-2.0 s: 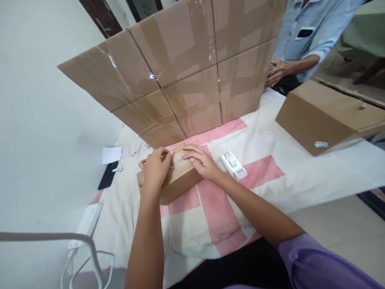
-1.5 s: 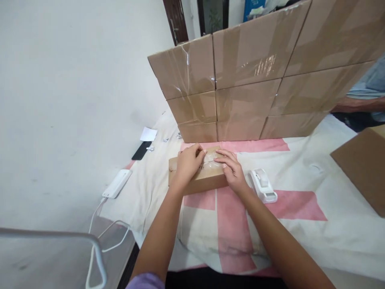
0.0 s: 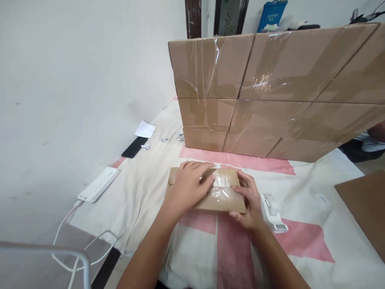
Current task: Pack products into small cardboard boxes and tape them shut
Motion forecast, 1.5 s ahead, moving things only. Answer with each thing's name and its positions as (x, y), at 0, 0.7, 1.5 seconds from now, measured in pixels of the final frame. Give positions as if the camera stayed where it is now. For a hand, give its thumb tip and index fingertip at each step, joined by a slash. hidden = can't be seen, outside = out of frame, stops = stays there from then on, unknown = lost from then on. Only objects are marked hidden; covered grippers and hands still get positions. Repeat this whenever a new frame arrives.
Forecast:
small taped cardboard box: (211, 191) (190, 194) (202, 195)
left hand: (212, 175)/(215, 170) (174, 150)/(174, 147) (214, 167)/(215, 169)
right hand: (229, 212)/(231, 189) (218, 218)/(218, 188) (246, 213)/(231, 189)

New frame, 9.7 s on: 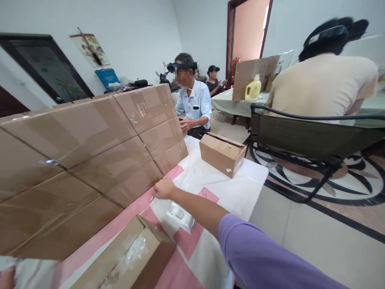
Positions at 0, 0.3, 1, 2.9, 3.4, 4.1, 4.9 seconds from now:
crumpled wad of label scraps: hidden (15, 252) (69, 229) outside (26, 257) (34, 258) (33, 259)
small white sticker label: hidden hidden (77, 215) (116, 170) (113, 172) (110, 174) (152, 159)
right hand: (153, 192)/(157, 193) (147, 189)/(151, 189) (78, 207)/(76, 216) (113, 170)/(120, 175) (109, 172)/(117, 177) (107, 173)/(115, 178) (146, 169)/(156, 161)

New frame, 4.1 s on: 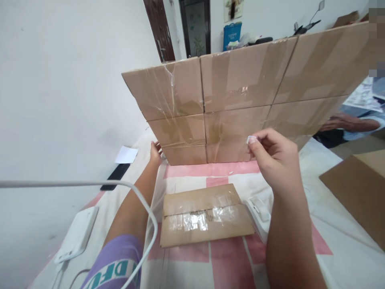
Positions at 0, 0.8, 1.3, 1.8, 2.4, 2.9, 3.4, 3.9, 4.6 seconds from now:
small taped cardboard box: (205, 216) (205, 216) (205, 216) (205, 216) (205, 216) (205, 216) (205, 216) (182, 214) (176, 218)
white sheet of sticker labels: (365, 95) (365, 95) (368, 129) (348, 145) (272, 182) (271, 191) stops
small white sticker label: (250, 140) (286, 147) hidden hidden hidden (318, 228) (245, 216) (229, 219) (225, 234)
right hand: (249, 138)/(251, 146) (275, 155)/(285, 150) (351, 142)/(353, 139) (334, 153)/(332, 154) (279, 192)/(279, 195) (307, 228)/(316, 233) (236, 212)/(246, 221) (230, 218)/(227, 225) (225, 234)/(230, 238)

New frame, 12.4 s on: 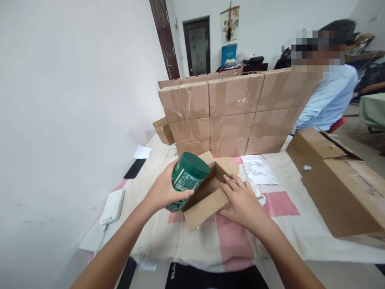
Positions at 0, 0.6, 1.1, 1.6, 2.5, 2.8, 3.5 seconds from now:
small open cardboard box: (208, 193) (205, 190) (206, 184) (204, 184) (187, 193) stops
green canister: (186, 180) (208, 178) (209, 183) (208, 182) (193, 190) stops
left hand: (192, 190)/(182, 158) (209, 191)/(203, 164) (202, 188)/(208, 176) (198, 188)/(196, 178) (177, 192)/(176, 176) (178, 190)/(178, 177) (176, 192)/(174, 185)
right hand: (221, 206)/(220, 185) (227, 198)/(227, 180) (235, 190)/(237, 174) (224, 192)/(228, 179) (211, 200)/(216, 177) (212, 197)/(208, 168) (210, 202)/(209, 165)

